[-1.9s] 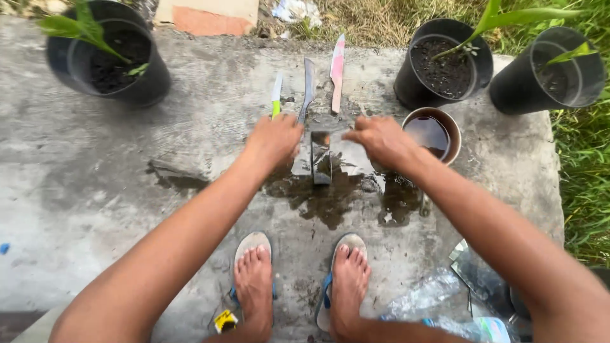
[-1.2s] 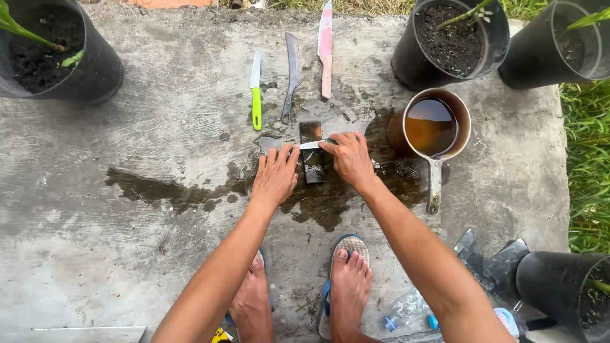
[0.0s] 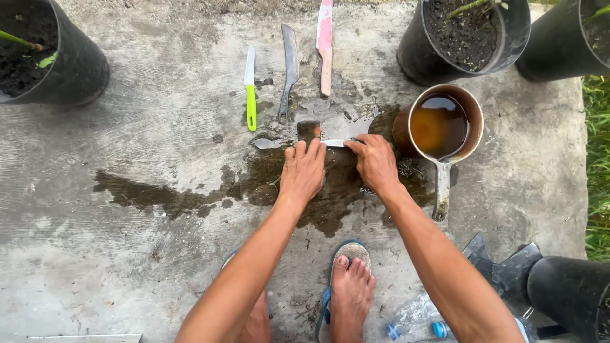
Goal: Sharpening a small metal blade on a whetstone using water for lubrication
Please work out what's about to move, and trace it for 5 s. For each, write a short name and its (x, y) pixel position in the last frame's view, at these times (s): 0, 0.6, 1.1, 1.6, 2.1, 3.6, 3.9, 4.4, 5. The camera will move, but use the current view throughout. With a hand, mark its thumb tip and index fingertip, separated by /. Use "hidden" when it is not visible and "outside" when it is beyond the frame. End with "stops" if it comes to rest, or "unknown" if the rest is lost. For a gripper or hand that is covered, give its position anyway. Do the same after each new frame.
small knife with dark green handle: (349, 143) (349, 141) (333, 143) (322, 145) (325, 145) (332, 143) (343, 144) (348, 144) (351, 144)
left hand: (320, 168)/(322, 147) (320, 168)/(324, 146) (300, 175)/(308, 150) (291, 183)/(296, 153) (296, 183)/(301, 152) (306, 181)/(309, 150) (317, 177)/(317, 148) (324, 179)/(324, 147) (326, 178)/(328, 148)
right hand: (359, 148)/(348, 146) (362, 146)/(350, 144) (344, 148)/(331, 149) (332, 149)/(316, 150) (337, 149)/(323, 151) (348, 145)/(329, 146) (354, 148)/(341, 146) (359, 151)/(346, 147) (364, 151)/(351, 147)

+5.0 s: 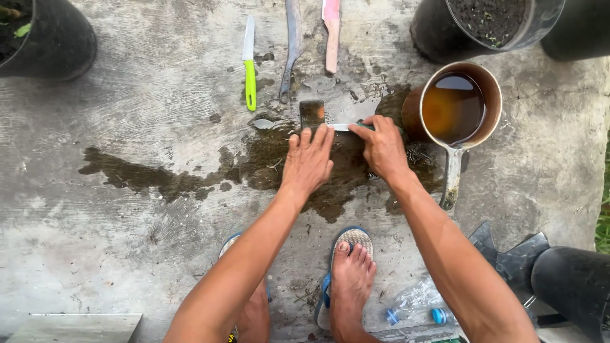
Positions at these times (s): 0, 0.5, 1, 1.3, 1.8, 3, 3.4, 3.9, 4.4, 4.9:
small knife with dark green handle: (354, 127) (341, 128) (325, 129) (354, 131) (346, 125) (337, 127) (328, 130) (355, 128) (351, 128) (339, 130)
left hand: (327, 162)/(329, 131) (312, 160)/(315, 130) (297, 169)/(299, 136) (324, 163)/(330, 132) (316, 157)/(320, 128) (306, 160)/(311, 130) (298, 165)/(302, 131) (325, 162)/(330, 131) (319, 157)/(326, 129) (310, 162)/(314, 134)
right hand: (368, 134)/(354, 130) (355, 133)/(338, 133) (339, 135)/(321, 134) (370, 139)/(352, 135) (359, 131)/(343, 130) (351, 132)/(332, 131) (343, 134)/(322, 133) (370, 137)/(353, 133) (365, 135)/(347, 134) (350, 135)/(335, 136)

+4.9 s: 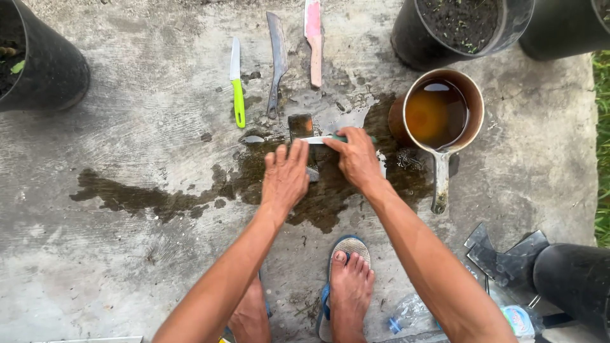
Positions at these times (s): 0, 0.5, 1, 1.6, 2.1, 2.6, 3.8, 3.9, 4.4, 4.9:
small knife with dark green handle: (329, 140) (317, 141) (343, 141) (345, 140) (334, 142) (314, 141) (308, 136) (314, 135) (311, 138) (358, 143)
left hand: (302, 173)/(304, 145) (267, 157)/(270, 129) (318, 175)/(323, 147) (323, 172)/(326, 143) (311, 173)/(314, 146) (292, 179)/(294, 148) (288, 175)/(289, 143) (291, 173)/(295, 142) (288, 175)/(289, 144) (294, 159)/(291, 133)
right hand: (340, 144)/(326, 146) (329, 144)/(310, 146) (357, 150)/(343, 146) (363, 147)/(342, 143) (346, 148)/(330, 145) (328, 143)/(309, 145) (322, 141)/(304, 142) (328, 139)/(310, 141) (324, 142)/(307, 144) (372, 149)/(355, 148)

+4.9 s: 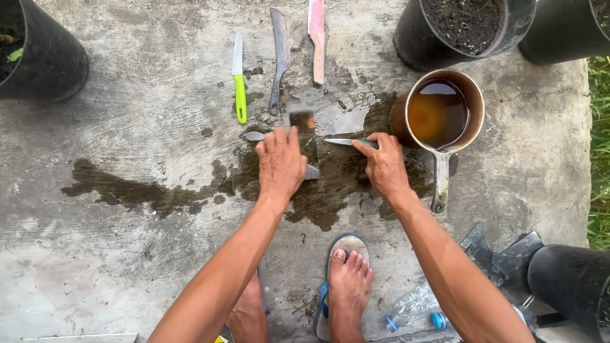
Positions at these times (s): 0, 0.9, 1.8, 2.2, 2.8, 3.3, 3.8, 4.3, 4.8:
small knife with dark green handle: (358, 143) (315, 133) (328, 138) (319, 135) (324, 136) (347, 136) (341, 134) (321, 133) (313, 132)
left hand: (294, 158)/(291, 131) (273, 162)/(283, 133) (301, 164)/(305, 143) (292, 165)/(296, 139) (298, 168)/(301, 140) (323, 172)/(327, 141) (314, 166)/(321, 138) (289, 165)/(298, 138) (282, 168)/(290, 137)
right hand: (372, 150)/(355, 148) (326, 136)/(308, 137) (339, 141)/(322, 142) (331, 139)/(312, 140) (338, 139)/(317, 140) (361, 144)/(345, 141) (354, 141)/(338, 139) (332, 137)/(315, 141) (325, 136)/(307, 139)

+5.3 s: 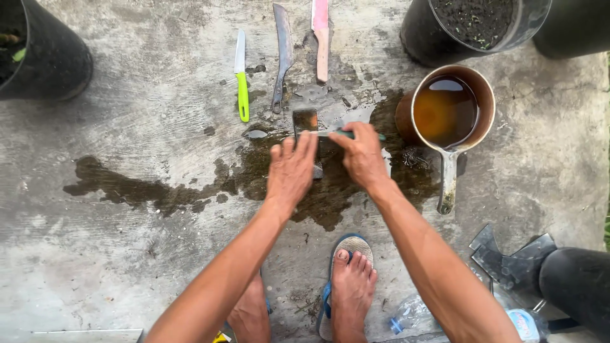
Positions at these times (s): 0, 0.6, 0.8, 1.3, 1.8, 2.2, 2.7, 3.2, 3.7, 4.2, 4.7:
small knife with dark green handle: (335, 134) (366, 132) (349, 141) (366, 144) (436, 112) (440, 122) (308, 134) (288, 129) (264, 100) (279, 94) (269, 92)
left hand: (302, 162)/(313, 136) (311, 150)/(315, 121) (278, 141)/(279, 112) (328, 143)/(333, 121) (322, 158)/(331, 145) (306, 158)/(311, 144) (287, 131)/(291, 124) (286, 118)/(292, 121) (284, 133)/(234, 82) (283, 126)/(267, 115) (272, 120)/(262, 112)
right hand: (349, 139)/(333, 142) (375, 138)/(361, 134) (359, 142)/(356, 129) (372, 147)/(370, 136) (432, 115)/(433, 109) (448, 113)/(446, 108) (308, 141)/(306, 130) (287, 108)/(292, 103) (293, 48)/(286, 57) (318, 49)/(315, 63) (302, 61)/(302, 69)

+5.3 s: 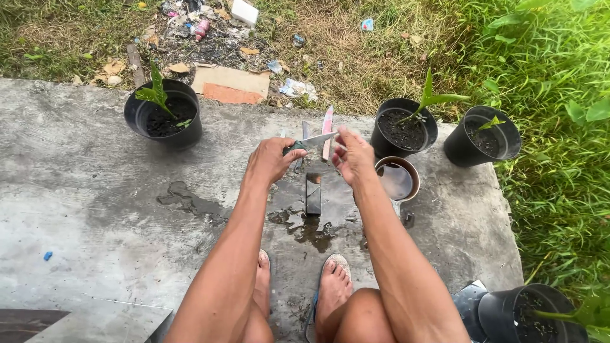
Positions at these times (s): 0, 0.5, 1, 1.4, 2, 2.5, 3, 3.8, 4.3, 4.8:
small knife with dark green handle: (302, 144) (299, 143) (305, 140) (302, 143) (313, 137) (305, 140) (303, 140) (304, 140) (320, 138) (373, 184)
left hand: (304, 155)/(299, 158) (301, 153)/(298, 155) (296, 154)/(298, 138) (295, 155)/(298, 140) (301, 146)/(301, 160) (294, 147)/(294, 160) (291, 147)/(294, 156) (293, 145)/(295, 156) (303, 144)/(297, 131) (315, 169)/(315, 167)
right hand: (339, 127)/(342, 133) (321, 133)/(326, 136) (308, 129)/(309, 139) (331, 127)/(335, 132) (314, 129)/(321, 135) (345, 122)/(341, 128) (338, 123)/(336, 131) (337, 127)/(336, 132) (323, 130)/(325, 132) (367, 188)/(368, 185)

